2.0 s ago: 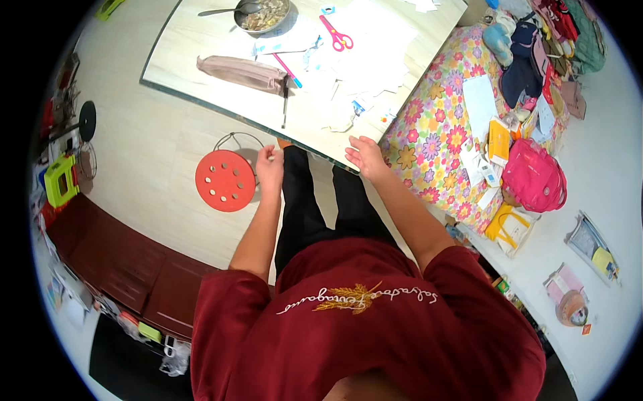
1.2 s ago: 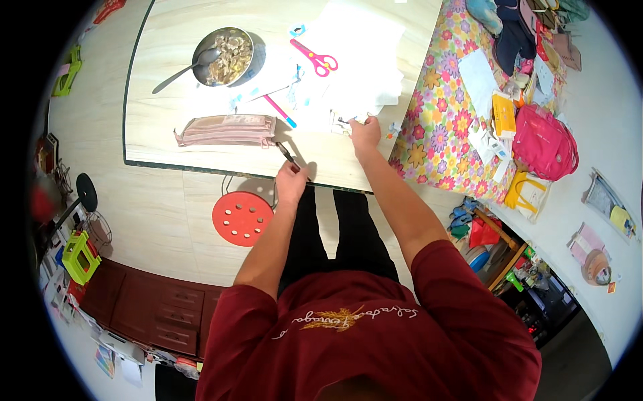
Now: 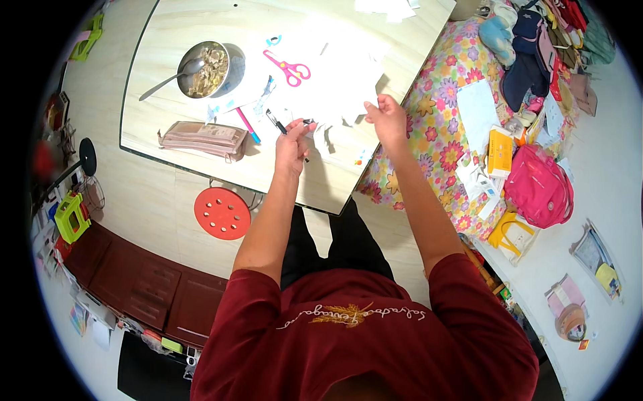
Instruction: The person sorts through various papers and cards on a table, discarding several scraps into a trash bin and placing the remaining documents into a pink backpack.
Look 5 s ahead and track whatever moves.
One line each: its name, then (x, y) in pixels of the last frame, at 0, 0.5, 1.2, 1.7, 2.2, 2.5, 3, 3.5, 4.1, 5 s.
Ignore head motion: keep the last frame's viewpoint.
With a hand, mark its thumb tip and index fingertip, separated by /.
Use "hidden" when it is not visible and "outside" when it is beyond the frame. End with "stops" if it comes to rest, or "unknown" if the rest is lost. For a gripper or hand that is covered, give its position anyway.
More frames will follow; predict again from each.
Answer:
black pen: (279, 125) (264, 153) (270, 144) (262, 136) (250, 116) (251, 101) (280, 104) (344, 136) (315, 132) (306, 151)
crumpled cream paper sheet: (327, 140) (327, 140) (327, 140) (327, 140) (327, 140) (327, 140) (327, 140) (327, 140) (341, 145) (327, 145)
pale yellow lined sheet: (347, 90) (366, 60) (374, 40) (340, 48) (334, 55) hidden hidden hidden hidden hidden
large blue-patterned folded paper: (239, 92) (239, 92) (239, 92) (239, 92) (239, 92) (255, 83) (276, 59) (270, 68) stops
bunch of white paper scraps: (390, 9) (390, 9) (390, 9) (390, 9) (390, 9) (390, 9) (390, 9) (358, 10) (347, 17) (347, 17)
left hand: (300, 124)/(301, 123) (278, 147)/(283, 157) (286, 143)/(292, 145) (273, 132)/(278, 138) (274, 113)/(249, 118) (280, 104)/(236, 108) (306, 116)/(266, 103) (355, 152)/(333, 126) (339, 139)/(333, 145) (306, 166)/(302, 142)
right hand: (365, 102)/(368, 100) (396, 60)/(402, 57) (410, 72)/(405, 69) (369, 80)/(365, 81) (355, 61)/(373, 36) (350, 53)/(372, 22) (385, 21)/(403, 10) (353, 20)/outside (359, 120)/(356, 113) (320, 124)/(313, 130)

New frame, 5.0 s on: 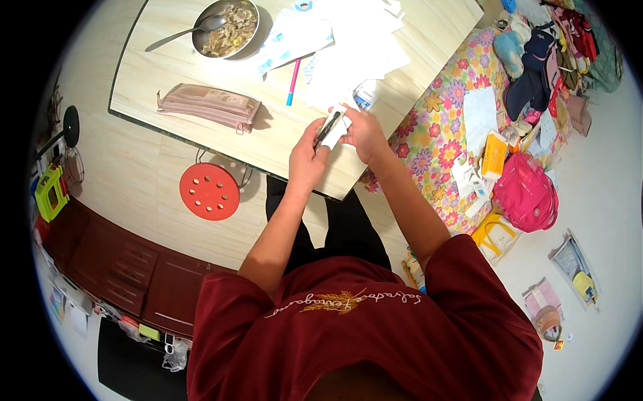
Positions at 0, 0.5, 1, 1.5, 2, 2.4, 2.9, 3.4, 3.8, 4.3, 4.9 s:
black pen: (325, 130) (285, 133) (293, 136) (269, 134) (279, 153) (299, 157) (289, 142) (281, 142) (283, 159) (282, 159) (291, 163)
crumpled cream paper sheet: (337, 127) (317, 134) (315, 134) (328, 119) (326, 131) (341, 127) (328, 133) (320, 129) (313, 146) (315, 148) (321, 154)
large blue-patterned folded paper: (294, 40) (294, 40) (294, 40) (294, 40) (294, 40) (294, 40) (294, 40) (294, 40) (294, 32) (360, 75) outside
left hand: (324, 147)/(322, 121) (304, 138)/(310, 144) (308, 141)/(312, 147) (289, 133)/(290, 146) (303, 154)/(292, 167) (324, 162)/(317, 168) (317, 144)/(317, 140) (306, 138)/(309, 141) (303, 154)/(306, 163) (304, 158)/(307, 163) (311, 162)/(312, 172)
right hand: (345, 105)/(334, 110) (330, 117)/(328, 122) (330, 124)/(334, 116) (370, 117)/(367, 115) (370, 115)/(364, 113) (351, 120)/(346, 115) (333, 109)/(331, 106) (341, 51)/(343, 56) (321, 35)/(329, 34) (381, 81)/(383, 75) (330, 11)/outside

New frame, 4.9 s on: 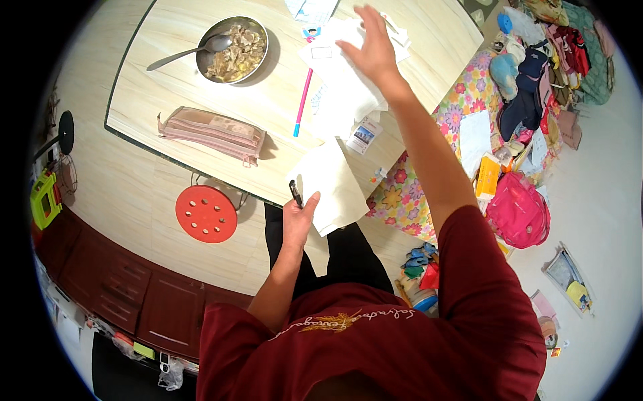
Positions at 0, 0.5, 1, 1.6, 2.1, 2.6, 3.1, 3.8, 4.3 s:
black pen: (296, 194) (286, 182) (296, 174) (279, 156) (273, 174) (266, 194) (266, 191) (270, 193) (263, 206)
crumpled cream paper sheet: (328, 186) (316, 169) (326, 161) hidden hidden hidden hidden hidden hidden
pale yellow lined sheet: hidden hidden hidden (353, 84) (353, 84) (352, 83) (347, 87) (313, 180) (300, 189)
white sheet with small drawings: (345, 65) (345, 68) (355, 54) (319, 137) (307, 162) (302, 178) (300, 170) hidden hidden
left hand: (317, 193)/(317, 203) (303, 181)/(308, 186) (311, 174)/(315, 187) (296, 157)/(308, 162) (302, 177)/(299, 169) (296, 197)/(293, 186) (297, 195)/(293, 185) (293, 193)/(297, 191) (294, 204)/(288, 194)
right hand: (342, 39)/(357, 13) (350, 107)/(359, 75) (369, 99)/(367, 94) (340, 201)/(326, 183) (327, 211)/(321, 195) (354, 103)/(382, 85) (357, 98)/(386, 78) (338, 178)/(338, 162) (325, 199)/(331, 187)

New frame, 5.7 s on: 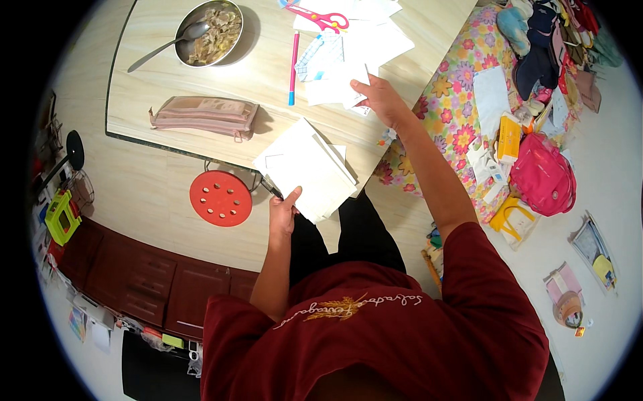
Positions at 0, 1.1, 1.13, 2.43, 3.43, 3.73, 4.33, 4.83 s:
black pen: (272, 189) (279, 186) (278, 186) (288, 175) (283, 164) (284, 163) (285, 177) (289, 169)
pale yellow lined sheet: (306, 172) (311, 170) (310, 169) (324, 156) hidden hidden hidden hidden
small folded white paper: (338, 86) (322, 102) (322, 98) (249, 64) stops
plain white paper sheet: (360, 52) (360, 52) (360, 52) (362, 57) (328, 147) (316, 142) (331, 152) (329, 144)
large white lined sheet: (387, 38) (387, 38) (387, 38) (387, 38) (387, 38) (387, 38) (371, 41) (407, 41)
left hand: (299, 187)/(297, 186) (305, 187)/(303, 184) (305, 186)/(303, 184) (316, 176)/(313, 179) (301, 162)/(311, 165) (311, 163)/(308, 166) (317, 175)/(314, 172) (319, 166)/(317, 168)
right hand: (352, 81)/(347, 83) (331, 107)/(325, 85) (330, 104)/(326, 81) (367, 50)/(374, 55) (346, 147)/(352, 164) (344, 153)/(352, 165) (383, 44)/(399, 33) (426, 68)/(434, 69)

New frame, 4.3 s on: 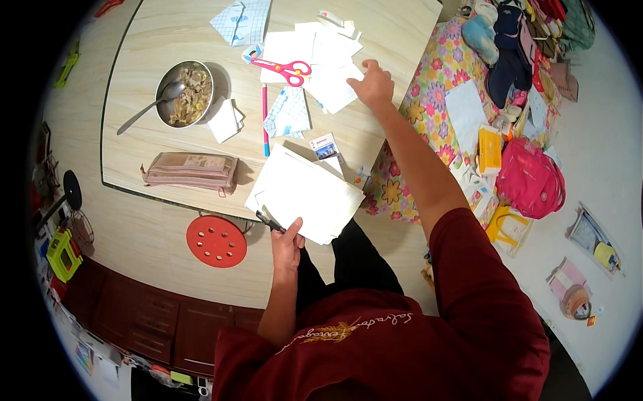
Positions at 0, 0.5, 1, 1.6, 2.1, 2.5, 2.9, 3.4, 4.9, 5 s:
black pen: (270, 223) (273, 215) (275, 206) (271, 199) (263, 217) (259, 216) (263, 212) (267, 212) (245, 199) (244, 200)
large white lined sheet: (335, 84) (357, 89) (308, 183) (293, 178) (290, 187) (287, 190) (291, 191) (299, 196) (279, 163) (278, 164)
white paper with heart drawing: (332, 46) (332, 46) (332, 46) (332, 46) (332, 46) (292, 51) (297, 46) (317, 119) (303, 218) (302, 219)
left hand: (299, 219)/(296, 216) (300, 211)/(298, 212) (298, 205)/(298, 208) (291, 198)/(293, 199) (289, 206)/(288, 210) (288, 209)/(285, 207) (290, 206)/(288, 207) (296, 206)/(295, 209) (268, 198)/(274, 187) (268, 198)/(273, 187)
right hand: (349, 83)/(364, 69) (387, 106)/(395, 104) (359, 184)/(359, 185) (331, 187)/(341, 186) (304, 86)/(311, 65) (291, 64)/(298, 45) (302, 52)/(311, 39) (343, 113)/(332, 115) (336, 203)/(302, 183) (335, 203)/(299, 180)

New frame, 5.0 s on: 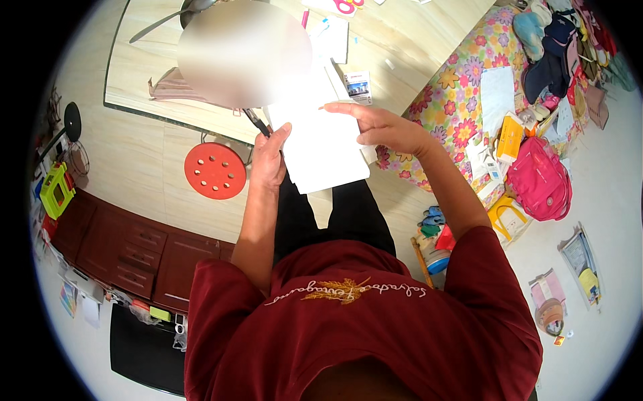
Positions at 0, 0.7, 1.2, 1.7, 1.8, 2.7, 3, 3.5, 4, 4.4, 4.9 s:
black pen: (258, 123) (267, 145) (271, 147) (268, 128) (268, 122) (260, 166) (271, 164) (269, 166) (274, 168) (273, 171) (266, 177)
large white lined sheet: (306, 88) (304, 111) (307, 112) (305, 94) (305, 96) (301, 123) (308, 122) (308, 124) (314, 127) (311, 132) (303, 139)
white paper with heart drawing: (325, 149) (332, 168) (332, 170) (338, 149) hidden hidden hidden hidden hidden hidden hidden
white card with blue dots: outside outside outside (348, 52) (329, 117) (318, 183) (326, 182) (327, 184) (333, 187) (334, 189) (330, 195)
bunch of white paper scraps: outside outside outside outside outside outside outside (359, 20) stops
left hand: (287, 124)/(293, 114) (294, 146)/(298, 136) (296, 148)/(301, 135) (297, 130)/(301, 120) (297, 126)/(302, 115) (305, 173)/(297, 151) (312, 173)/(306, 154) (313, 174)/(306, 154) (315, 178)/(309, 155) (314, 181)/(313, 162) (304, 187)/(305, 167)
right hand: (363, 140)/(326, 109) outside outside (364, 63)/(367, 60) (353, 134)/(351, 133) (406, 1)/outside (390, 0)/outside (413, 15)/(414, 4) (395, 1)/outside outside outside

